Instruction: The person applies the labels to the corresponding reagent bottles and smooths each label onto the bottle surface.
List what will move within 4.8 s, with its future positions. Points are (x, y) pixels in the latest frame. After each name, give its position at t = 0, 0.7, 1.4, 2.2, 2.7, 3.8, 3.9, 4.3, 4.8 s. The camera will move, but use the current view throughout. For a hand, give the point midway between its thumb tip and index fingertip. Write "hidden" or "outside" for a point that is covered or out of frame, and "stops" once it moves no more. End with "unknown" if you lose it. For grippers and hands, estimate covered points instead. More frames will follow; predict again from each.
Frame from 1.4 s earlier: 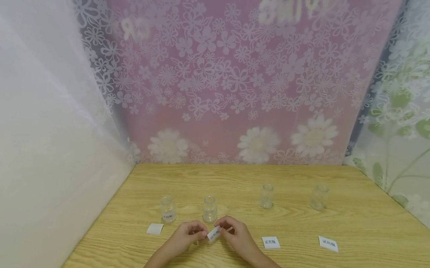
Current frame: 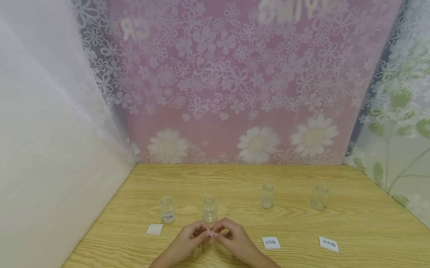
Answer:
white printed label: (212, 233) (213, 228) (214, 223) (216, 220) (217, 218) (216, 220) (216, 221) (216, 223) (217, 224)
blank label backing paper: hidden (209, 228) (205, 224) (202, 223) (207, 236) (206, 244) stops
left hand: (215, 232) (210, 226) (206, 221) (201, 220) (205, 231) (206, 229) (207, 225) (216, 224) (220, 226)
right hand: (216, 232) (222, 226) (223, 222) (228, 220) (229, 218) (228, 220) (227, 220) (226, 223) (222, 223)

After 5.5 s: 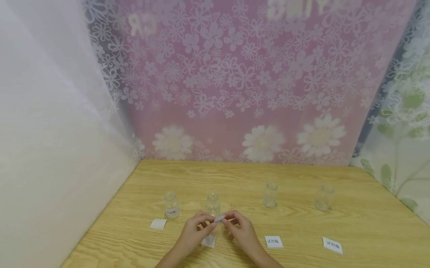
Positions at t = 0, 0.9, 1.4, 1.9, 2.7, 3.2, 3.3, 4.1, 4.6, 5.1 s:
white printed label: (219, 219) (216, 217) (213, 217) (213, 214) stops
left hand: (220, 221) (215, 217) (213, 216) (212, 213) (212, 212) (212, 211) (212, 211) (213, 204) stops
right hand: (227, 217) (226, 217) (225, 215) (225, 213) (224, 212) (224, 212) (224, 212) (220, 205) (220, 206) (223, 206)

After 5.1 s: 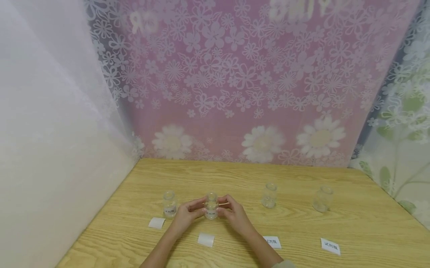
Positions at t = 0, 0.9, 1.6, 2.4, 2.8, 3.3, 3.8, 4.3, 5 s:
small clear glass bottle: (269, 196) (269, 196) (269, 196) (269, 196) (269, 196) (269, 196) (270, 196) (268, 198) (263, 205)
left hand: (211, 203) (211, 205) (211, 204) (211, 202) (216, 192) (263, 190) (271, 191) unknown
right hand: (222, 206) (219, 206) (221, 206) (221, 204) (240, 192) (286, 188) (279, 191) (277, 194) (272, 201)

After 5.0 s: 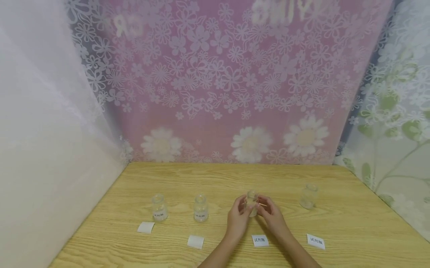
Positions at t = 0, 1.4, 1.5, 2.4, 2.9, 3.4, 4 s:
left hand: (254, 199) (264, 236) (263, 239) (255, 239) (254, 238) (254, 234) (255, 232)
right hand: (260, 200) (269, 235) (269, 238) (262, 239) (261, 238) (263, 233) (265, 226)

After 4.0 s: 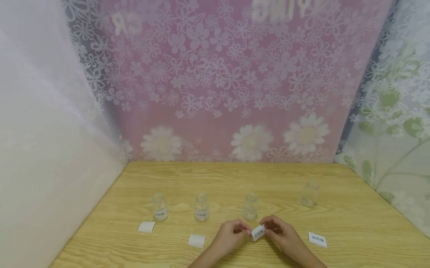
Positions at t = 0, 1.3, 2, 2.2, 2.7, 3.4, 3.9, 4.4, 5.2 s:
white printed label: (258, 233) (256, 234) (255, 232) (256, 229) (256, 226) (262, 218) stops
blank label backing paper: hidden hidden hidden hidden (250, 225) (245, 221) (254, 242) (251, 243) (250, 240)
left hand: (256, 231) (260, 236) (259, 232) (256, 229) (250, 222) (242, 216) (251, 233) (247, 234) (245, 233)
right hand: (266, 225) (262, 234) (264, 233) (265, 230) (266, 226) (274, 218) stops

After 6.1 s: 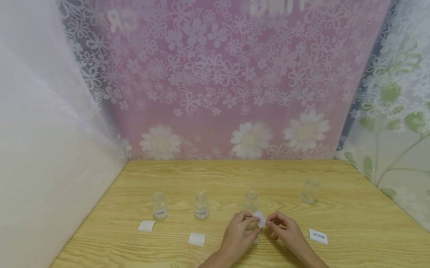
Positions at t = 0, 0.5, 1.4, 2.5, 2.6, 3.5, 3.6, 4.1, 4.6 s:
white printed label: (259, 219) (260, 222) (259, 217) (253, 214) (252, 213) (251, 212) stops
left hand: (264, 224) (265, 224) (259, 215) (250, 212) (250, 212) (250, 209) (250, 209) (249, 207) (248, 203)
right hand: (270, 221) (267, 222) (268, 216) (262, 212) (261, 212) (261, 210) (261, 211) (262, 210) (260, 206)

